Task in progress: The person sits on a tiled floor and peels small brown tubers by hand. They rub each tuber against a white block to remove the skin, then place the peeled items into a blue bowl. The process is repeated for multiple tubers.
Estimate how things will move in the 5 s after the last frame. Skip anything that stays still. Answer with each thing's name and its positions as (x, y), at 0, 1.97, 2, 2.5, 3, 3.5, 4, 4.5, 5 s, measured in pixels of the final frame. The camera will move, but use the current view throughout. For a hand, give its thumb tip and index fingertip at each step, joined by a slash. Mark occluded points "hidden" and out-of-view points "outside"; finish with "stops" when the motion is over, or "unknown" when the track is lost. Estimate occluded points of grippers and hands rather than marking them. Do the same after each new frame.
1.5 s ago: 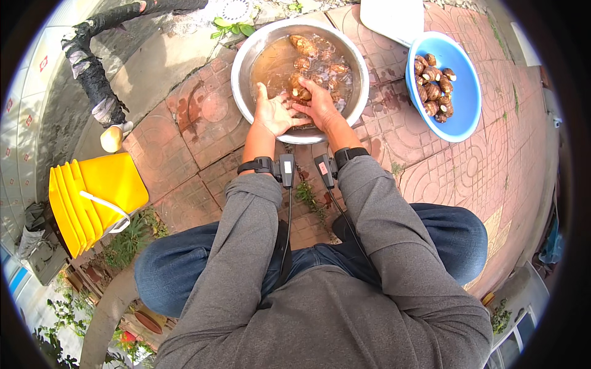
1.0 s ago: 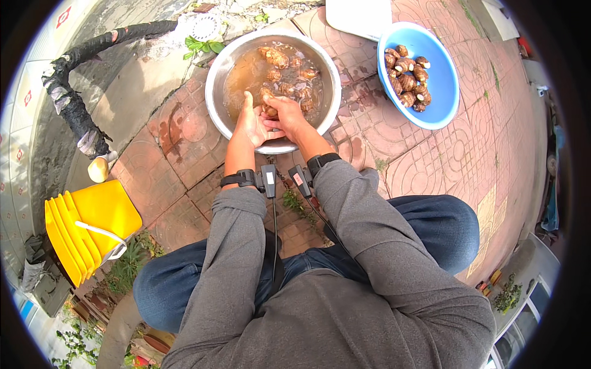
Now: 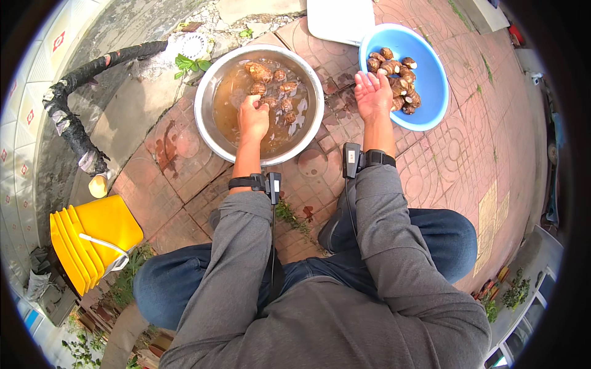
round brown taro tuber: hidden (276, 113) (277, 111) (268, 123) (267, 121) (267, 120) (267, 118) hidden hidden
left hand: (264, 104)/(258, 99) (257, 112)/(259, 118) (263, 113)/(269, 120) (255, 114)/(266, 114) (261, 104)/(272, 122) (262, 103)/(271, 122) (255, 110)/(267, 112) (269, 116)/(280, 115) (268, 111)/(276, 107)
right hand: (381, 70)/(367, 73) (277, 105)/(276, 110) (277, 103)/(271, 110) (261, 114)/(257, 108) (269, 111)/(265, 112) (270, 111)/(264, 110) (266, 114)/(266, 110) (274, 111)/(275, 113) (272, 105)/(267, 105)

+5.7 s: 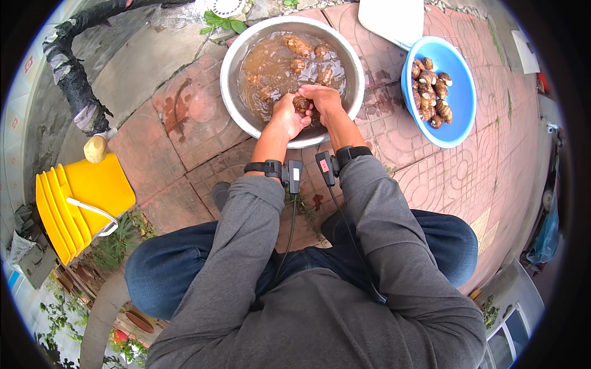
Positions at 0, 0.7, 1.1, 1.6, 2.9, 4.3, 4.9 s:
round brown taro tuber: (301, 103) (302, 100) (300, 101) hidden (292, 96) (289, 99) (302, 99)
left hand: (293, 92)/(307, 97) (291, 89)/(305, 97) (287, 87)/(303, 103) (288, 86)/(304, 99) (284, 88)/(291, 87) (280, 89)/(291, 90) (293, 90)/(304, 95)

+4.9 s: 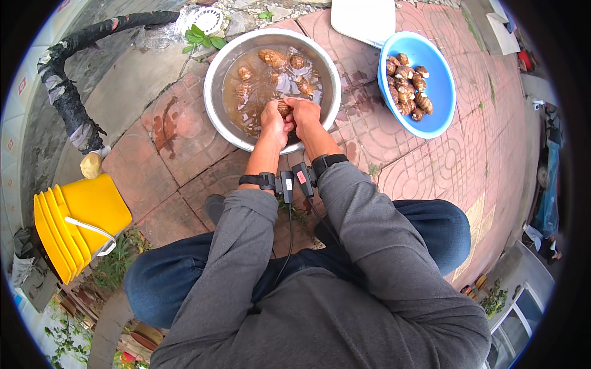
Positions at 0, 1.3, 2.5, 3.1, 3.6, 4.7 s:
left hand: (274, 100)/(284, 103) (272, 100)/(275, 103) (271, 96)/(282, 99) (272, 95)/(286, 99) (271, 92)/(286, 97) (269, 109)/(271, 104)
right hand: (287, 98)/(286, 102) (276, 105)/(275, 98) (282, 97)/(273, 96) (284, 91)/(275, 94) (283, 90)/(272, 92) (283, 114)/(288, 96)

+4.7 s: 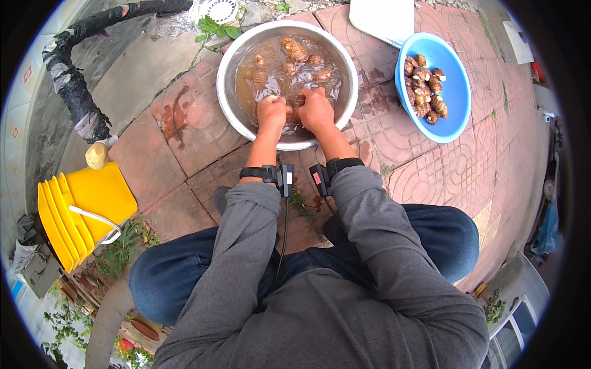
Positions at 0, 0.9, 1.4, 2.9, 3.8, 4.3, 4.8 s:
round brown taro tuber: (299, 101) (340, 67) hidden hidden hidden hidden hidden
oblong brown taro tuber: (321, 76) (321, 76) (321, 76) (302, 97) (295, 101) (288, 101) (292, 93)
left hand: (283, 103)/(285, 97) (283, 85)/(283, 87) (260, 87)/(261, 87) (288, 89)/(298, 106) (288, 87)/(285, 100) (278, 93)/(286, 105) (282, 82)/(284, 92)
right hand: (297, 109)/(303, 90) (346, 65)/(341, 65) (374, 65)/(365, 66) (300, 85)/(295, 86) (294, 88)/(292, 91) (288, 98)/(287, 97) (301, 84)/(288, 91)

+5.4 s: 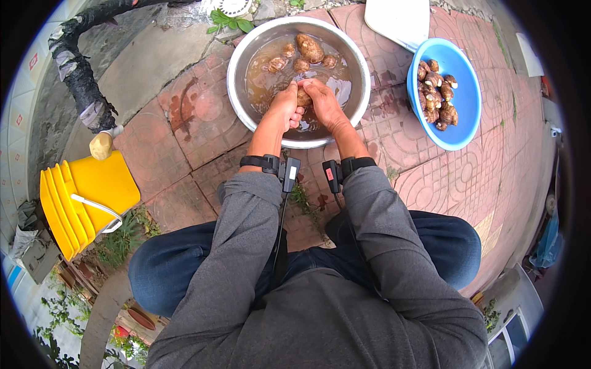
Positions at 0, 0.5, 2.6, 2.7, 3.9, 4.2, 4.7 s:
left hand: (291, 85)/(302, 99) (289, 82)/(295, 95) (289, 86)/(292, 92) (289, 86)/(293, 93) (284, 85)/(295, 89) (303, 86)/(310, 82) (289, 80)/(291, 92)
right hand: (306, 84)/(300, 85) (301, 79)/(303, 87) (300, 94)/(297, 90) (301, 94)/(297, 90) (300, 86)/(304, 88) (313, 76)/(308, 85) (308, 81)/(312, 86)

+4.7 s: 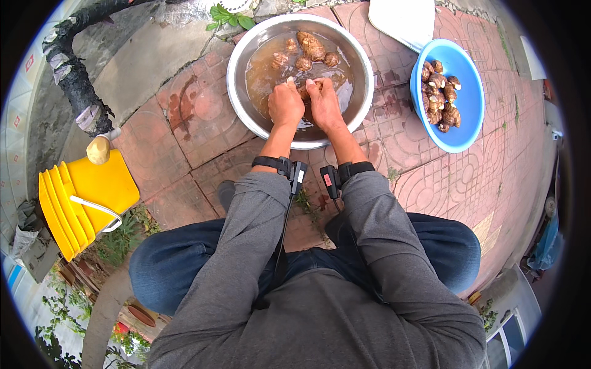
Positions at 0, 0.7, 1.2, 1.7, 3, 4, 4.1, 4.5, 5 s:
oblong brown taro tuber: (304, 91) (293, 92) (300, 96) (302, 92) (310, 88) (301, 90) (305, 90) (302, 92) (317, 90)
left hand: (291, 78)/(292, 91) (277, 77)/(293, 80) (286, 77)/(302, 87) (286, 87)/(299, 102) (292, 86)/(292, 81) (279, 74)/(300, 75) (287, 76)/(302, 77) (289, 73)/(300, 78) (281, 96)/(287, 94)
right hand: (310, 80)/(314, 85) (305, 87)/(302, 83) (311, 81)/(311, 91) (300, 93)/(302, 82) (309, 99)/(314, 83) (305, 91)/(300, 88) (304, 92)/(301, 86) (299, 101)/(303, 80) (309, 97)/(314, 83)

